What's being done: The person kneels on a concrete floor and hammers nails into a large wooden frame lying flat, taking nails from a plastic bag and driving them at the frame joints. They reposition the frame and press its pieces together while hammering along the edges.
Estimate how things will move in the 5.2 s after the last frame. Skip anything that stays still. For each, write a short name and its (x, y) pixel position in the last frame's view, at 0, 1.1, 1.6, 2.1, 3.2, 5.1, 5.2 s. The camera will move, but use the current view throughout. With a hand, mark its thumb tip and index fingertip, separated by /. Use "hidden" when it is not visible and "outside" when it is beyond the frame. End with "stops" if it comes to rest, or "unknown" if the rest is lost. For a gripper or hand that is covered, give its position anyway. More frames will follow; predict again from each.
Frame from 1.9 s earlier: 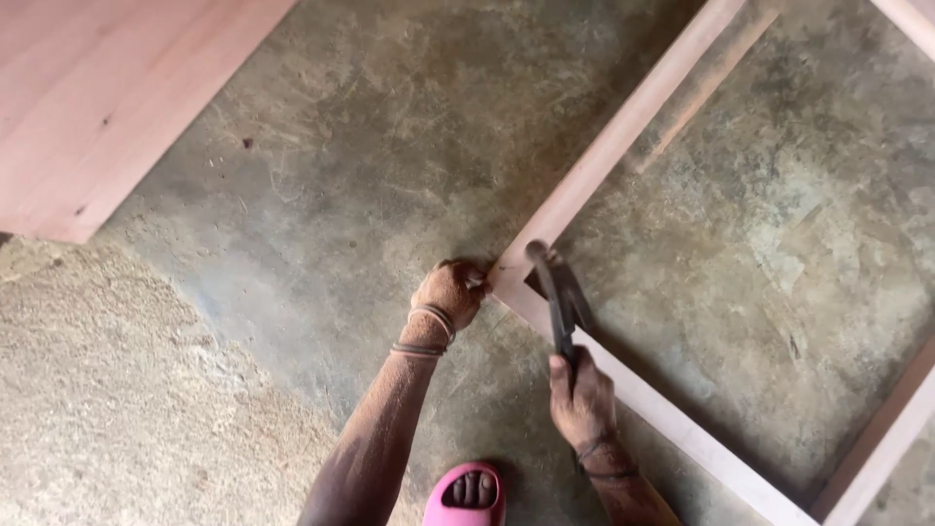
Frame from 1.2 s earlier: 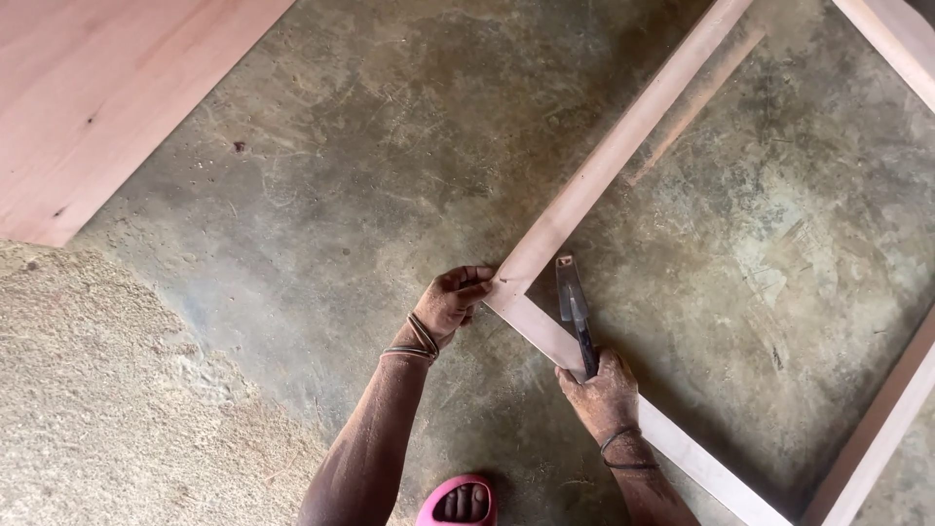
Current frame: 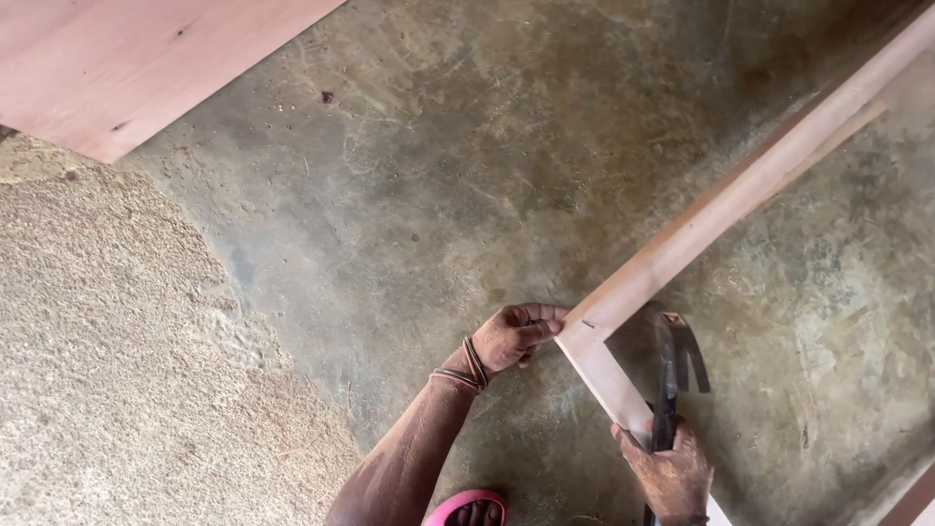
claw hammer: (668, 383) hidden hidden hidden (645, 439) outside outside
large wooden frame: (614, 380) hidden hidden hidden outside outside outside
left hand: (558, 327)/(571, 318) outside unknown

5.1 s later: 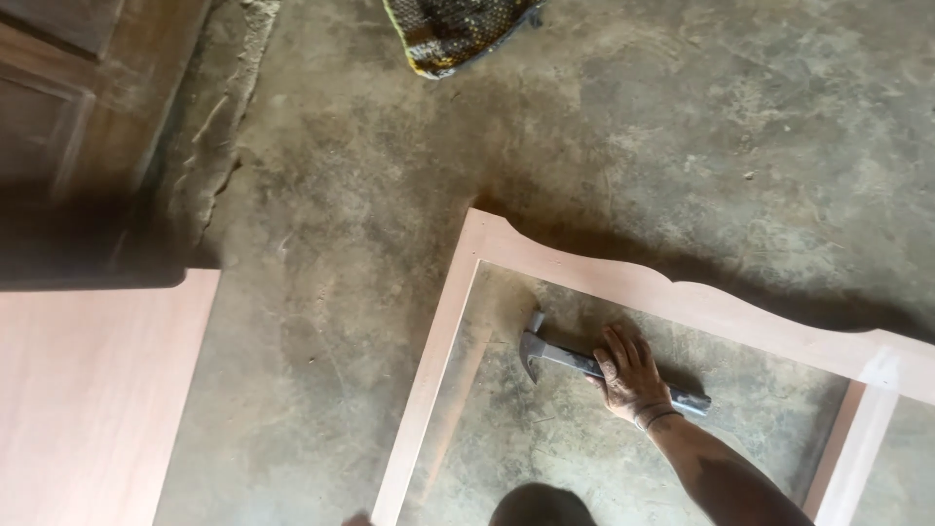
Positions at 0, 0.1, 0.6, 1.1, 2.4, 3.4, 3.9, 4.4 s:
claw hammer: (592, 367) (590, 366) (589, 364) (597, 369) (546, 323) (478, 247) (478, 253) (485, 248)
metal nail: hidden hidden (405, 326) (494, 305) (461, 227) stops
left hand: outside/(395, 517) (368, 489)/(385, 484) (397, 308)/(407, 297) (481, 297)/(485, 291) (454, 227)/(455, 217) (454, 228)/(455, 220) (455, 230)/(456, 222) (469, 253)/(451, 232)
right hand: (588, 376)/(597, 346) (589, 376)/(595, 345) (595, 379)/(598, 343) (513, 328)/(513, 312) (574, 367)/(579, 354) (500, 294)/(507, 283) (498, 297)/(506, 282) (505, 294)/(515, 291)

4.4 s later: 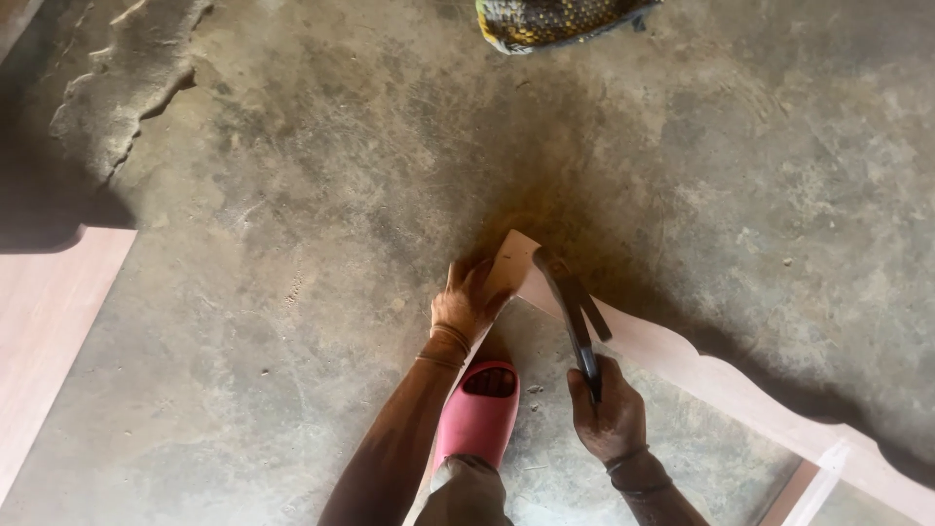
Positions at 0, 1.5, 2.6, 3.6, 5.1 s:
claw hammer: (577, 324) (578, 331) (595, 367) (592, 372) (565, 373)
right hand: (572, 372)/(580, 366) (576, 380)/(562, 365) (582, 399)/(567, 370) (585, 397)/(573, 357) (577, 402)/(591, 395)

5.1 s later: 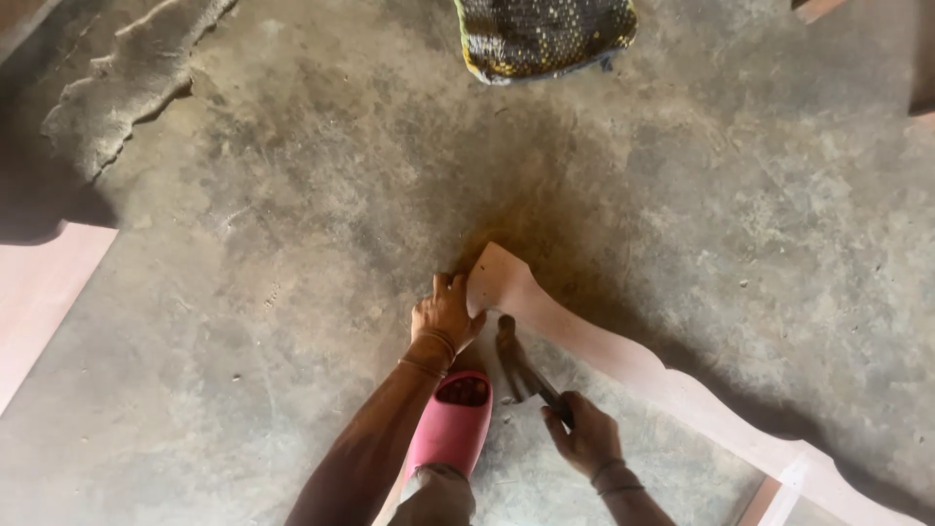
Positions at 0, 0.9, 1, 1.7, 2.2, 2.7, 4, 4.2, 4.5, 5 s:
claw hammer: (535, 380) (575, 444) (578, 442) (570, 375) (594, 385) (544, 339) (548, 329) (516, 319) (544, 328) (545, 337)
large wooden frame: (657, 383) (662, 391) (661, 390) (667, 393) (674, 398) (654, 386) stops
left hand: (482, 314)/(461, 275) (472, 285)/(477, 278) (469, 282)/(474, 281) (464, 287)/(485, 274) (475, 286)/(480, 277) (480, 314)/(464, 274) (472, 311)/(455, 294) (474, 310)/(456, 293) (474, 310)/(457, 294) (489, 323)/(451, 287)
right hand: (546, 411)/(560, 404) (579, 459)/(594, 450) (580, 458)/(595, 448) (549, 398)/(551, 364) (562, 420)/(572, 395) (539, 387)/(544, 387) (536, 367)/(546, 365) (519, 354)/(533, 352) (533, 370)/(544, 361) (532, 370)/(543, 378)

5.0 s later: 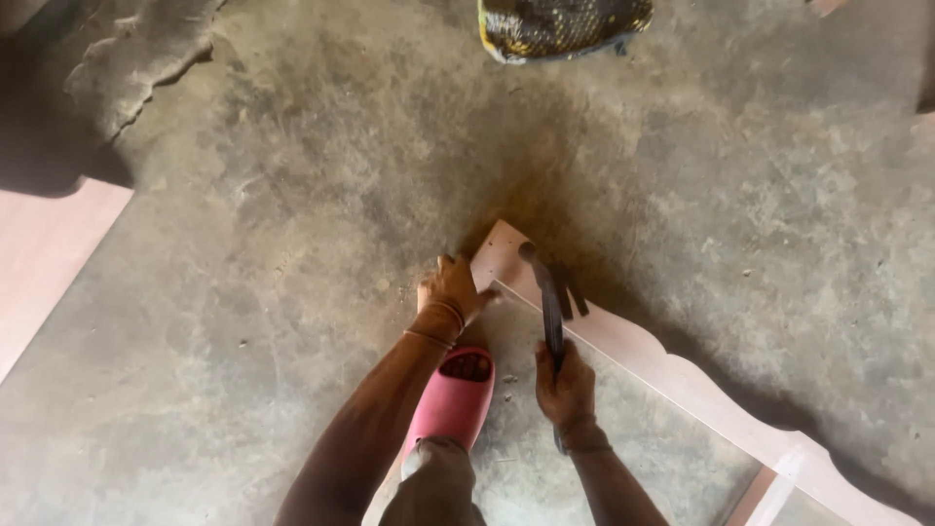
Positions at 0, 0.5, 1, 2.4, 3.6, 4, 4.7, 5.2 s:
claw hammer: (552, 310) (552, 385) (550, 387) (541, 386) (565, 361) (549, 400) hidden hidden
large wooden frame: (657, 368) (662, 375) (669, 377) (376, 396) stops
notched wooden panel: (44, 251) (44, 251) (44, 251) (44, 251) (44, 251) (44, 251) (44, 251) outside
left hand: (497, 298)/(461, 261) (487, 281)/(462, 252) (480, 257)/(489, 246) (484, 383)/(493, 371) (428, 403)/(435, 385) outside outside outside
right hand: (539, 341)/(549, 350) (547, 417)/(556, 429) (547, 418)/(557, 430) (548, 421)/(558, 420) (573, 412)/(580, 391) (599, 414)/(588, 397) unknown

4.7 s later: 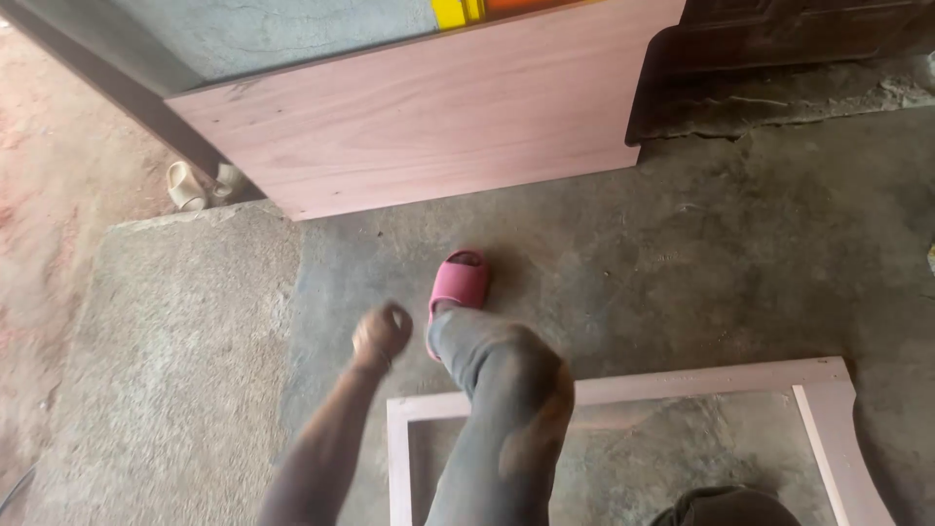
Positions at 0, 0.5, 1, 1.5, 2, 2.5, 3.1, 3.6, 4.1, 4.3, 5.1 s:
large wooden frame: (643, 386) (643, 386) (643, 386) (643, 386) (643, 386) (643, 386) (643, 386) outside outside outside outside
notched wooden panel: (431, 117) (442, 131) (456, 157) (455, 176) (404, 179) (433, 158) (523, 293) (505, 290) (555, 303) (563, 319) (579, 413)
left hand: (402, 315)/(401, 315) (370, 82)/(350, 41) (363, 96)/(343, 85) (373, 104)/(349, 96) (323, 123)/(327, 118) (382, 118)/(387, 115) (519, 261)/(528, 259) (519, 285)/(551, 274) (513, 314)/(556, 305) (518, 337)/(565, 323) (568, 428)/(614, 426)

